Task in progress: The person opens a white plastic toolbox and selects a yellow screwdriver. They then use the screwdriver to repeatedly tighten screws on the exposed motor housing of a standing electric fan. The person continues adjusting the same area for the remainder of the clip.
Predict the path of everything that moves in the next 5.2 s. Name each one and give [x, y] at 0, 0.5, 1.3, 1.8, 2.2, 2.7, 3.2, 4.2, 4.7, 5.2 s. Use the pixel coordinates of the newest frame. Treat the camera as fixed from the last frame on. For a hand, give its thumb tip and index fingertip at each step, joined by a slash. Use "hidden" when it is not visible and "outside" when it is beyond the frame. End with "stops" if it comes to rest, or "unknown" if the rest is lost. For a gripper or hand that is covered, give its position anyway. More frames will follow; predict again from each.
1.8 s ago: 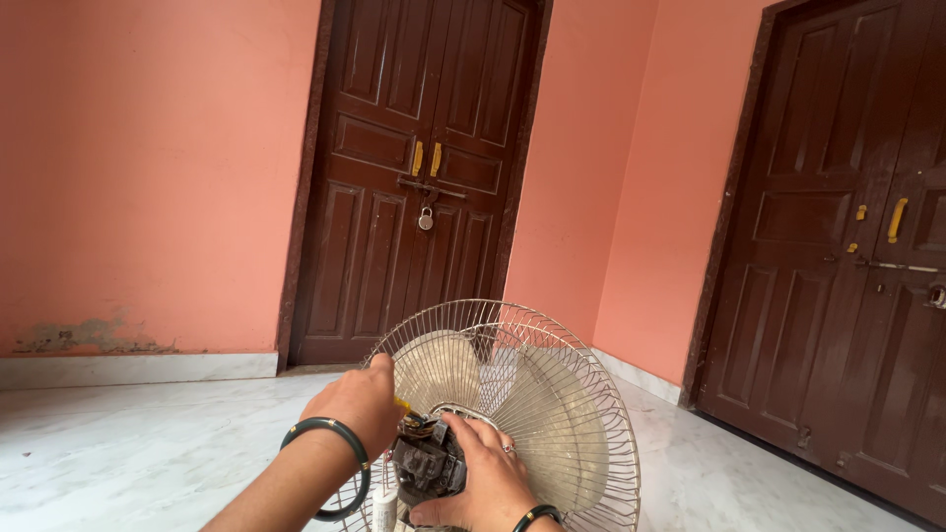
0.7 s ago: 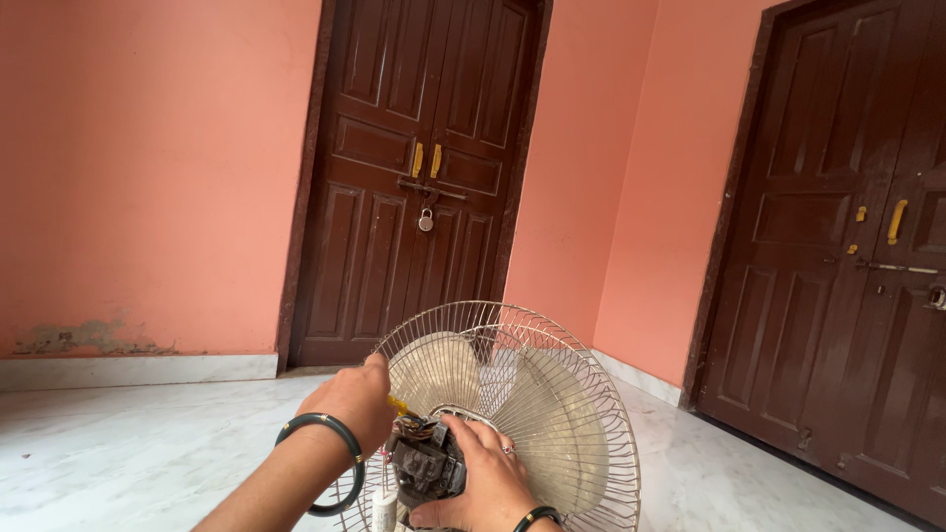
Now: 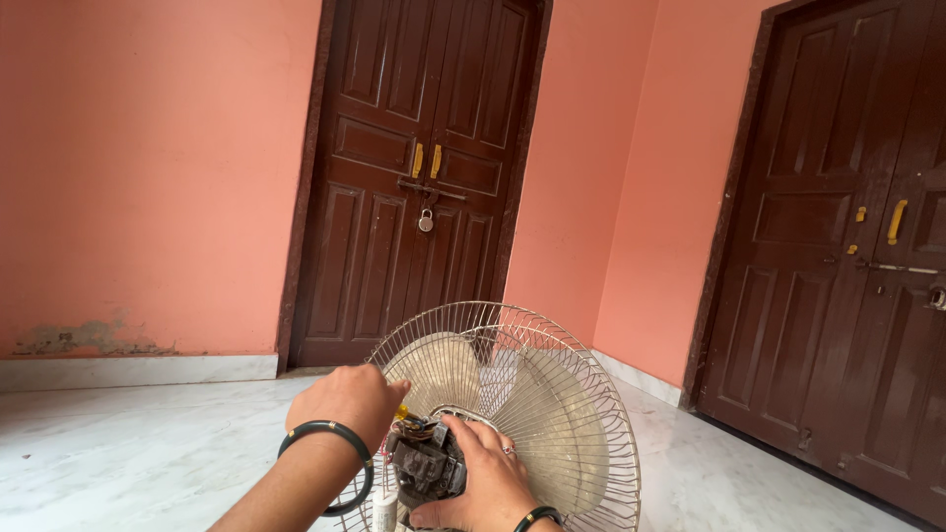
left hand: [406, 382]/[376, 408] [386, 412]/[375, 382] [381, 414]/[375, 383] [407, 393]/[375, 410] [393, 424]/[374, 388] [404, 401]/[374, 403] [385, 414]/[371, 383] [388, 414]/[375, 383] [408, 406]/[368, 407] [396, 414]/[377, 389]

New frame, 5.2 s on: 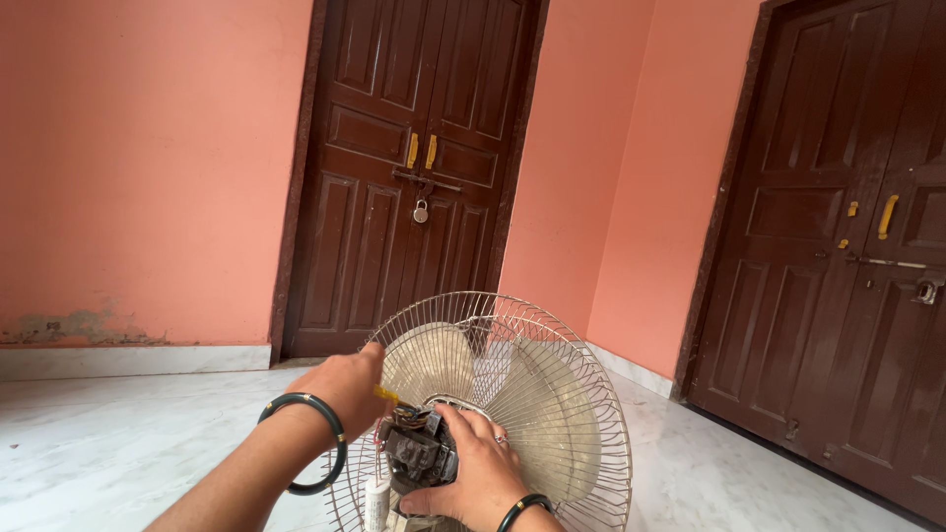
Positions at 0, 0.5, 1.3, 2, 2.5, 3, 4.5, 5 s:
left hand: [388, 404]/[369, 379] [392, 408]/[359, 385] [390, 386]/[355, 400] [385, 385]/[353, 398] [366, 398]/[356, 377] [396, 398]/[357, 382] [386, 391]/[355, 392] [377, 405]/[367, 379]

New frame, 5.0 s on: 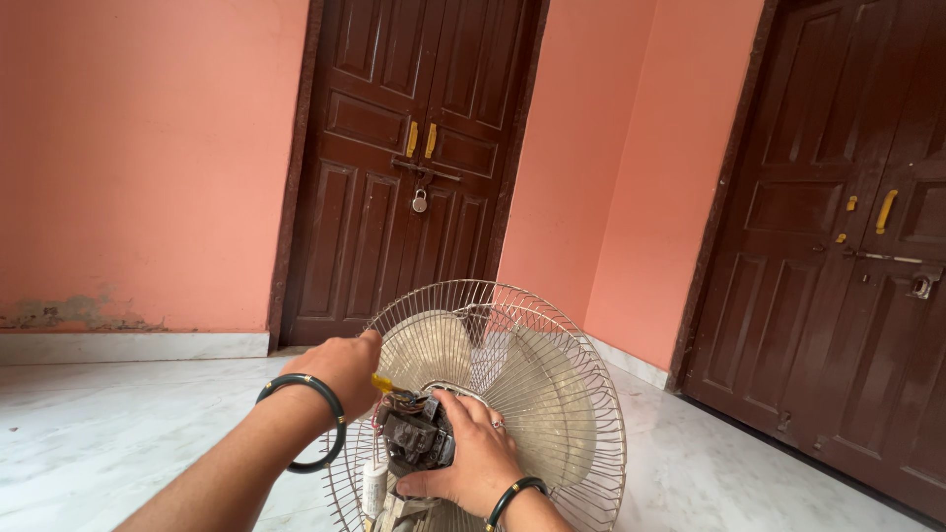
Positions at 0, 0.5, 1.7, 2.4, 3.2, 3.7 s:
left hand: [374, 391]/[364, 365] [389, 388]/[355, 365] [376, 377]/[353, 374] [377, 379]/[355, 369] [384, 371]/[354, 380] [380, 387]/[360, 369]

